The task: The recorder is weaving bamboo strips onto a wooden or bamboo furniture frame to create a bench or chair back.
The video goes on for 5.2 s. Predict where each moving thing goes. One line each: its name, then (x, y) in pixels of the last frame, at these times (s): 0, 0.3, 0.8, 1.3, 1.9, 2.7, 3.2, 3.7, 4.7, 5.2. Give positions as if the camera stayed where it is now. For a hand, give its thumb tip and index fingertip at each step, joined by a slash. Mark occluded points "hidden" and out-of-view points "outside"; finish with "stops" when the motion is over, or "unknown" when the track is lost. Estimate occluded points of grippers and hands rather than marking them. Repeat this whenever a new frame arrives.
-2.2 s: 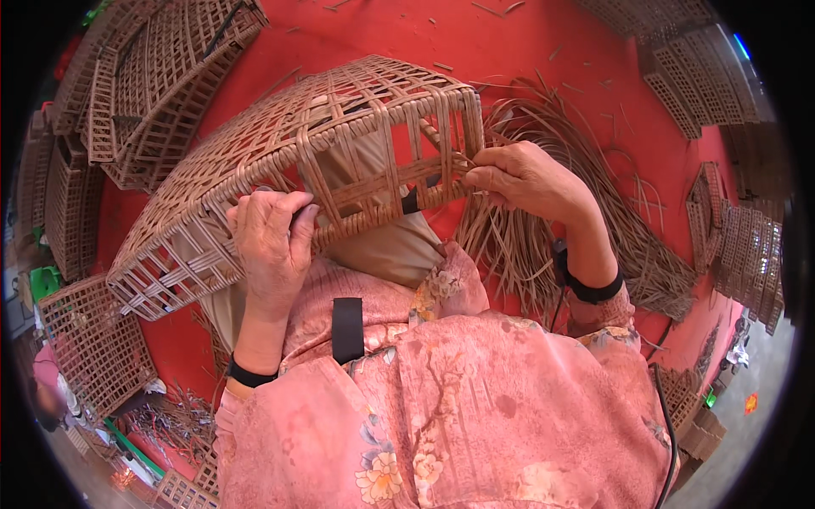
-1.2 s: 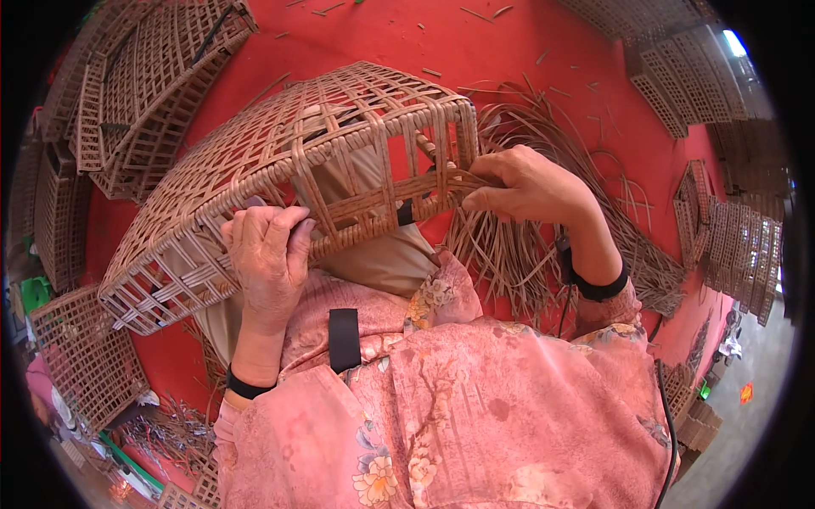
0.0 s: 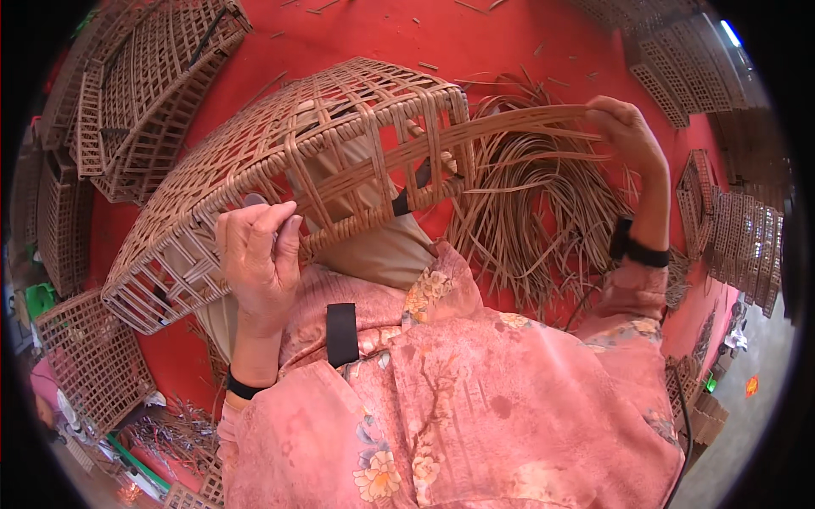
woven lattice furniture frame: (288, 176) (286, 178) (260, 194) (274, 179) (284, 177) (279, 169) (277, 172) (288, 168) stops
bunch of thin weaving strips: (439, 140) (404, 151) (371, 173) (364, 176) (389, 169) (422, 163) (568, 218) (528, 201) (449, 208) (497, 137)
left hand: (298, 219)/(292, 205) (299, 214)/(295, 199) (342, 230)/(340, 220) (270, 234)/(246, 214) (250, 251)/(243, 238) (248, 240)/(243, 229) (500, 211)/(516, 178) (475, 220)/(456, 214) (444, 211)/(446, 197) (451, 179)/(442, 143)
right hand: (577, 117)/(572, 117) (508, 150)/(503, 111) (528, 142)/(518, 133) (511, 150)/(506, 140) (504, 151)/(500, 141) (504, 171)/(508, 163) (638, 247)/(637, 235) (596, 206)/(589, 201) (453, 213)/(437, 213) (501, 154)/(496, 150)

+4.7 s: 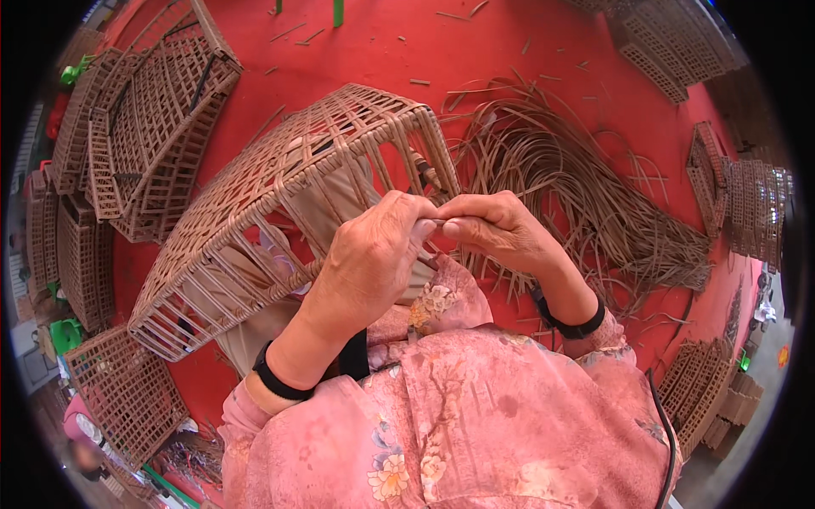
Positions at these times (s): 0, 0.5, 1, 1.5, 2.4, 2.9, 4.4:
bunch of thin weaving strips: (437, 224) (479, 147) (450, 144) (450, 153) (457, 160) (435, 161) (380, 187)
left hand: (431, 228)/(430, 214) (435, 196)/(424, 161) (450, 192)/(413, 139) (458, 196)/(414, 143) (403, 172)/(405, 155) (378, 186)/(384, 157) (308, 233)/(304, 218)
right hand: (442, 228)/(430, 229) (484, 163)/(481, 159) (457, 160)/(458, 147) (461, 162)/(457, 157) (494, 157)/(492, 162) (485, 152)/(485, 153) (476, 152)/(477, 154)

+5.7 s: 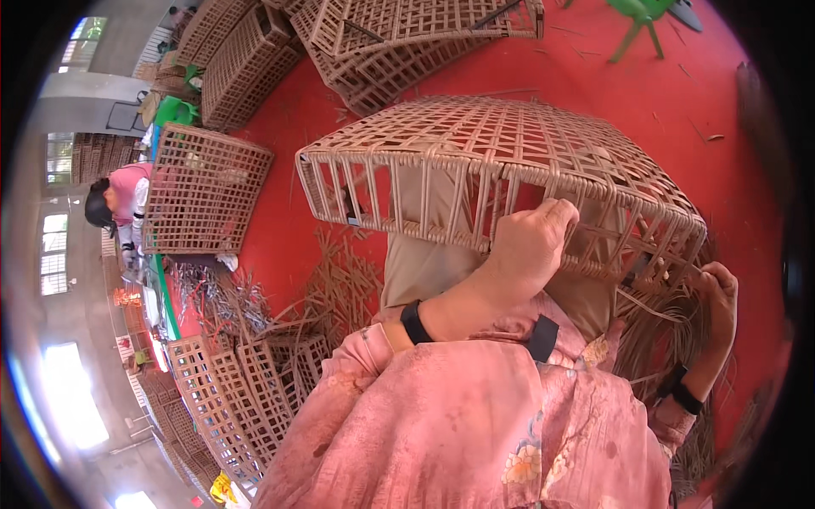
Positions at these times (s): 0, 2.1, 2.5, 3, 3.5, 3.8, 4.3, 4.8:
bunch of thin weaving strips: (630, 241) (567, 260) (547, 249) (552, 248) (532, 228) (524, 220) (506, 212) (488, 204)
left hand: (560, 229)/(574, 225) (537, 232)/(550, 227) (511, 226)/(518, 194) (507, 221)/(543, 172) (493, 216)/(498, 186) (478, 208)/(485, 198) (463, 204)/(464, 175) (425, 187)/(420, 175)
right hand: (707, 276)/(705, 279) (577, 293)/(573, 286) (567, 278)/(563, 272) (574, 268)/(568, 267) (559, 254)/(560, 252) (557, 250)/(556, 246) (553, 235)/(549, 231) (544, 255)/(548, 241)

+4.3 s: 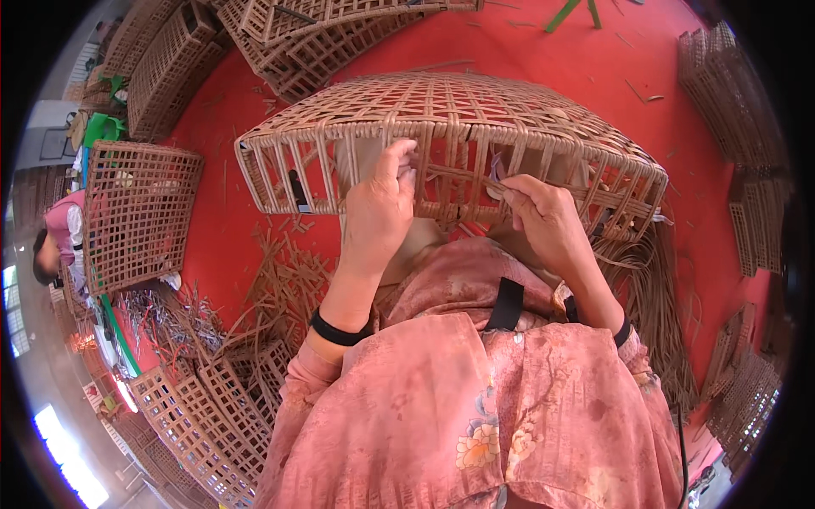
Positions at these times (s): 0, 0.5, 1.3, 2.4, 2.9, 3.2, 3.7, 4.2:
bunch of thin weaving strips: (458, 176) (439, 170) (415, 166) (216, 256) (367, 188) (355, 188) (355, 189) (328, 182)
left hand: (410, 174)/(408, 143) (366, 162)/(360, 150) (343, 174)/(343, 145) (172, 268)/(159, 265) (342, 177)/(341, 167) (328, 181)/(322, 161) (315, 186)/(306, 168) (300, 182)/(301, 172)
right hand: (511, 192)/(504, 189) (507, 213)/(506, 199) (501, 185)/(502, 177) (265, 255)/(266, 239) (379, 210)/(388, 215) (378, 201)/(377, 198) (378, 199)/(378, 192) (348, 198)/(351, 189)

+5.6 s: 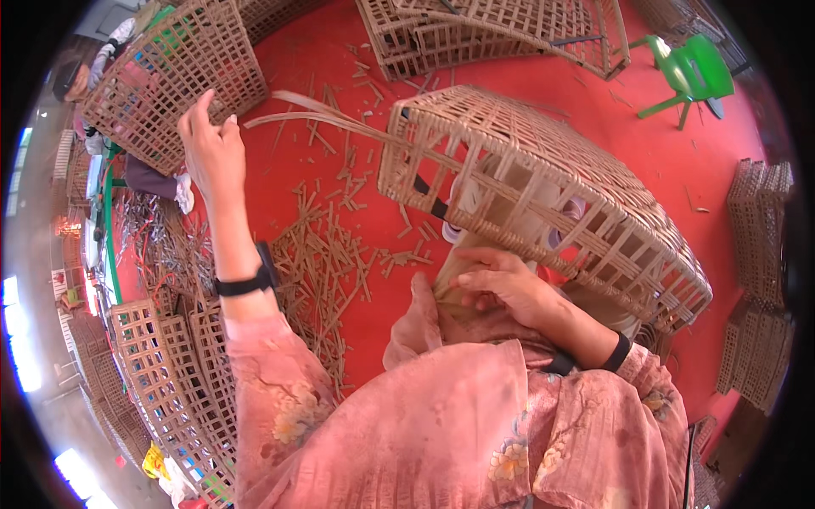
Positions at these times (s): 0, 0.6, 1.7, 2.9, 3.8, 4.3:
woven lattice furniture frame: (550, 193) (553, 188) (585, 128) (575, 212) (574, 208) (589, 215)
bunch of thin weaving strips: (388, 139) (409, 123) (559, 78) (596, 210) (586, 195) (629, 227)
left hand: (227, 114)/(218, 95) (406, 120)/(390, 100) (445, 135)/(436, 145) (328, 126)/(325, 117) (520, 142)/(519, 135) (524, 179)/(528, 170)
right hand: (459, 284)/(455, 257) (504, 208)/(477, 201) (636, 112)/(614, 119) (512, 206)/(470, 202) (596, 250)/(604, 240) (601, 288)/(611, 275)

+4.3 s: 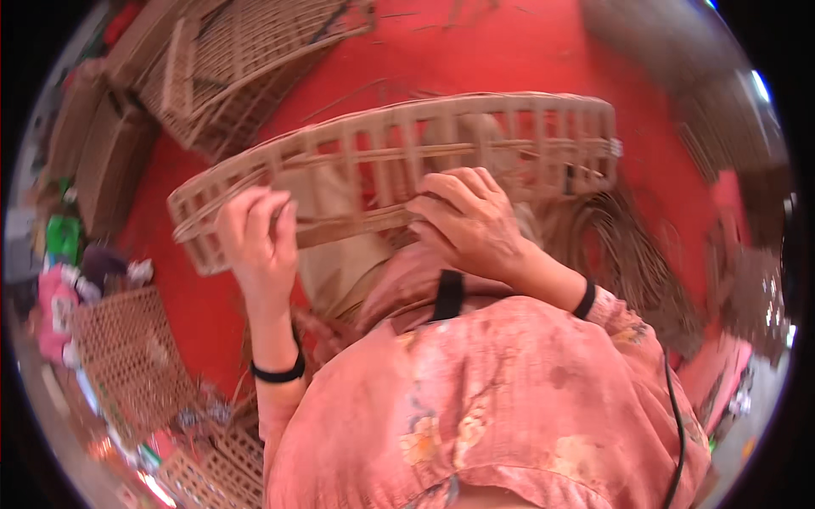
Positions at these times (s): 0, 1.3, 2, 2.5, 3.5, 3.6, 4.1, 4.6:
woven lattice furniture frame: (395, 165) (361, 174) (364, 177) (413, 165) (414, 163) (411, 166) (410, 165) (383, 171)
bunch of thin weaving strips: (401, 154) (363, 182) (363, 175) (415, 158) (420, 160) (416, 159) (411, 158) (383, 162)
left hand: (283, 206)/(277, 200) (186, 239)/(187, 237) (197, 242)/(191, 255) (157, 201)/(159, 196) (159, 204)/(160, 197) (159, 204)/(159, 199) (160, 206)/(156, 212) (153, 214)/(153, 217)
right hand: (420, 225)/(416, 209) (613, 148)/(615, 139) (619, 148)/(621, 136) (599, 151)/(604, 122) (613, 157)/(604, 161) (614, 155)/(615, 163) (617, 137)/(607, 138) (614, 111)/(604, 103)

